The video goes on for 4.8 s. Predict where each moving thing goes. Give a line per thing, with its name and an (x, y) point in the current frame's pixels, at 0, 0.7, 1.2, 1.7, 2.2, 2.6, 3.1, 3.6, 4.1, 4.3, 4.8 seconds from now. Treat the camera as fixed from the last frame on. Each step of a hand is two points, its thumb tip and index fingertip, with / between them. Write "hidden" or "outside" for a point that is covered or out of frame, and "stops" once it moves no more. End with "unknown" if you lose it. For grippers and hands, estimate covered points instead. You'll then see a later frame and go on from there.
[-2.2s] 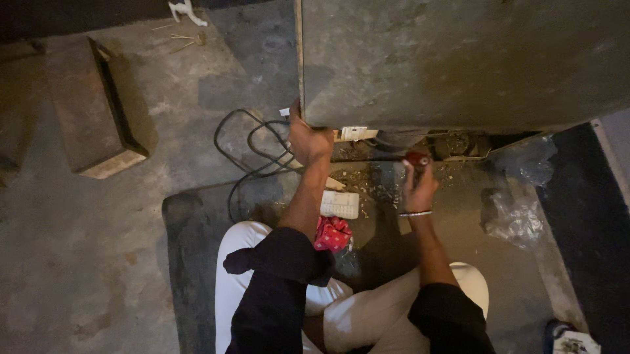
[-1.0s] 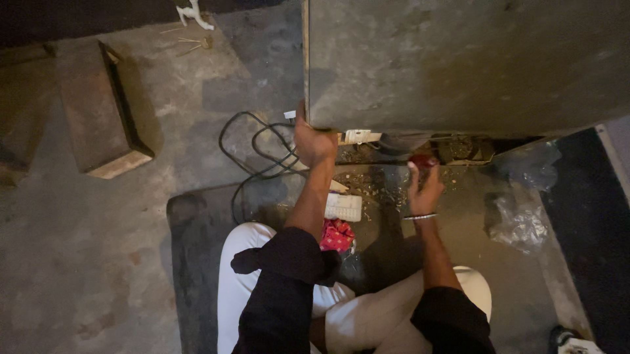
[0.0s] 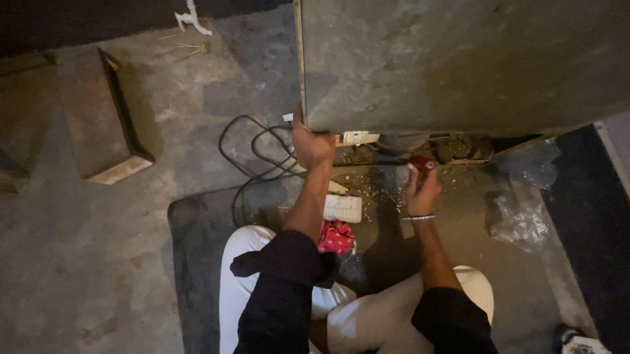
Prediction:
red-handled screwdriver: (417, 161) (422, 160) (404, 163) (419, 163) (423, 163) (425, 163) (423, 174) (410, 183) (418, 182) (401, 180) (422, 178)
right hand: (416, 164)/(419, 158) (418, 163)/(424, 160) (404, 169)/(409, 164) (418, 168)/(423, 162) (419, 167)/(424, 162) (425, 169)/(430, 162) (434, 171)/(427, 166) (400, 179)/(408, 174) (410, 178)/(422, 175) (392, 182)/(405, 177) (416, 175)/(427, 171)

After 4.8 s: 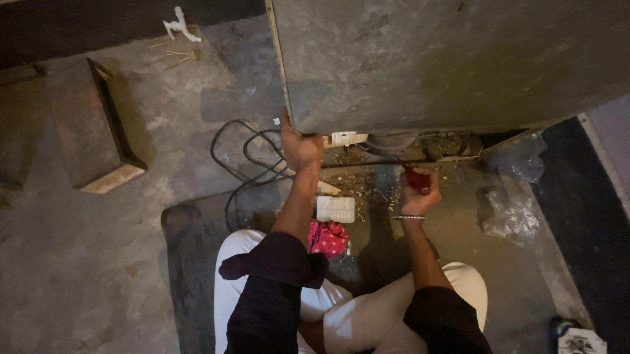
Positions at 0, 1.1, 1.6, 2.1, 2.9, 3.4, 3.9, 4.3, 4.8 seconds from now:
red-handled screwdriver: (413, 177) (405, 181) (399, 181) (396, 184) (396, 186) (389, 186) stops
right hand: (407, 174)/(417, 170) (397, 179)/(407, 175) (390, 183)/(401, 177) (390, 181)/(402, 175) (390, 183)/(400, 180) (379, 187)/(390, 182) (376, 183)/(384, 181) (373, 188)/(381, 180) (373, 189)/(382, 181)

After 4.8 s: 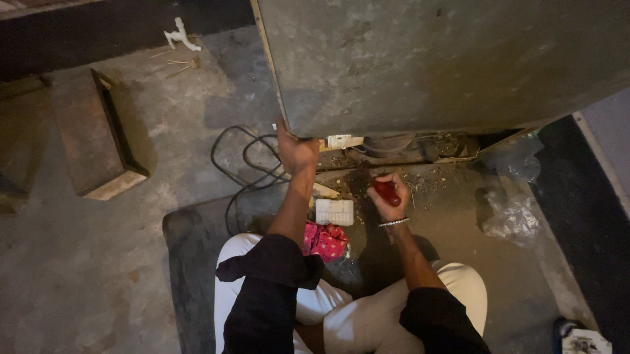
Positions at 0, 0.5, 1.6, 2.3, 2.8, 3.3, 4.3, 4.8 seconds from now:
red-handled screwdriver: (382, 189) (384, 188) (380, 188) (384, 187) (382, 187) (385, 187) (393, 172) (427, 179)
right hand: (370, 189)/(379, 181) (374, 189)/(383, 183) (368, 189)/(378, 183) (375, 187)/(383, 180) (372, 187)/(379, 181) (373, 187)/(383, 181) (389, 176)/(398, 164) (438, 184)/(439, 176)

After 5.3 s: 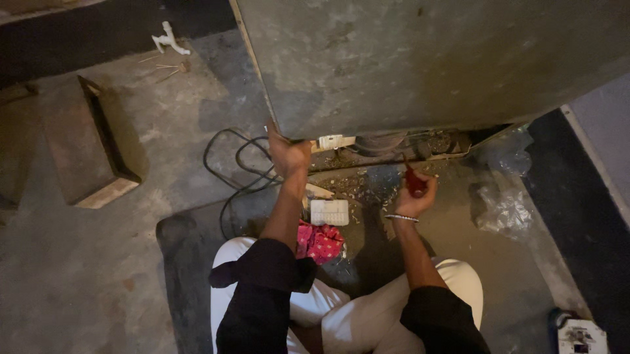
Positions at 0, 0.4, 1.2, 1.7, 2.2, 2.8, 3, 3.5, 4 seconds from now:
red-handled screwdriver: (411, 178) (406, 179) (400, 177) (396, 184) (392, 183) (394, 187) (391, 188) (381, 189) (380, 187)
left hand: (310, 137)/(277, 116) (311, 138)/(275, 116) (311, 139)/(276, 115) (312, 138)/(282, 115) (311, 137)/(284, 116) (309, 142)/(278, 127) (307, 142)/(275, 129) (314, 134)/(292, 124) (308, 131)/(286, 123)
right hand: (407, 179)/(417, 174) (398, 179)/(406, 175) (397, 178)/(408, 171) (393, 194)/(398, 188) (390, 194)/(400, 196) (393, 199)/(399, 201) (389, 200)/(398, 205) (381, 201)/(389, 201) (382, 203)/(386, 193)

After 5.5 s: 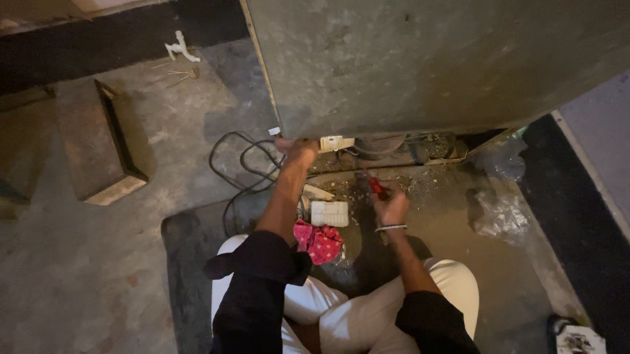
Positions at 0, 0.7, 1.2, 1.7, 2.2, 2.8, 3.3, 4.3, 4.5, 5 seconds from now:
red-handled screwdriver: (374, 184) (379, 187) (377, 189) (373, 186) (374, 188) (374, 190) (372, 188) (386, 188) (378, 194) (378, 186)
right hand: (375, 195)/(380, 184) (381, 197)/(387, 197) (377, 199)/(386, 193) (373, 196)/(383, 185) (374, 201)/(385, 200) (375, 205)/(376, 191) (373, 208)/(377, 204) (386, 203)/(388, 190) (375, 209)/(374, 196) (382, 207)/(380, 182)

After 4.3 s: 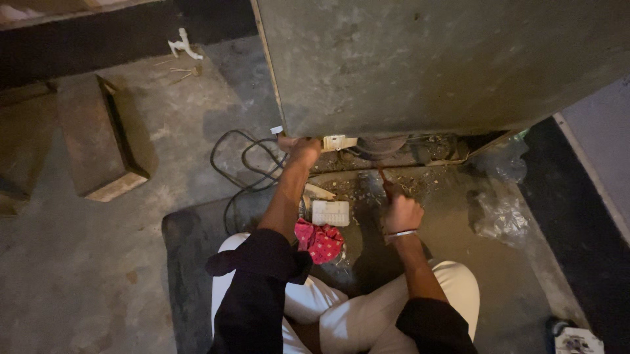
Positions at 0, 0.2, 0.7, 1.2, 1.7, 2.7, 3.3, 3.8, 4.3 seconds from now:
red-handled screwdriver: (388, 186) (379, 192) (379, 183) (376, 183) (373, 180) (374, 186) stops
left hand: (314, 138)/(295, 131) (313, 138)/(294, 130) (314, 137)/(296, 131) (313, 138)/(294, 130) (315, 143)/(307, 137) (314, 138)/(296, 132) stops
right hand: (387, 200)/(390, 188) (377, 206)/(376, 193) (384, 204)/(382, 179) (377, 196)/(380, 178) (374, 196)/(372, 178) (372, 196)/(371, 184) (373, 197)/(373, 190) (366, 200)/(370, 185) (367, 190)/(375, 178)

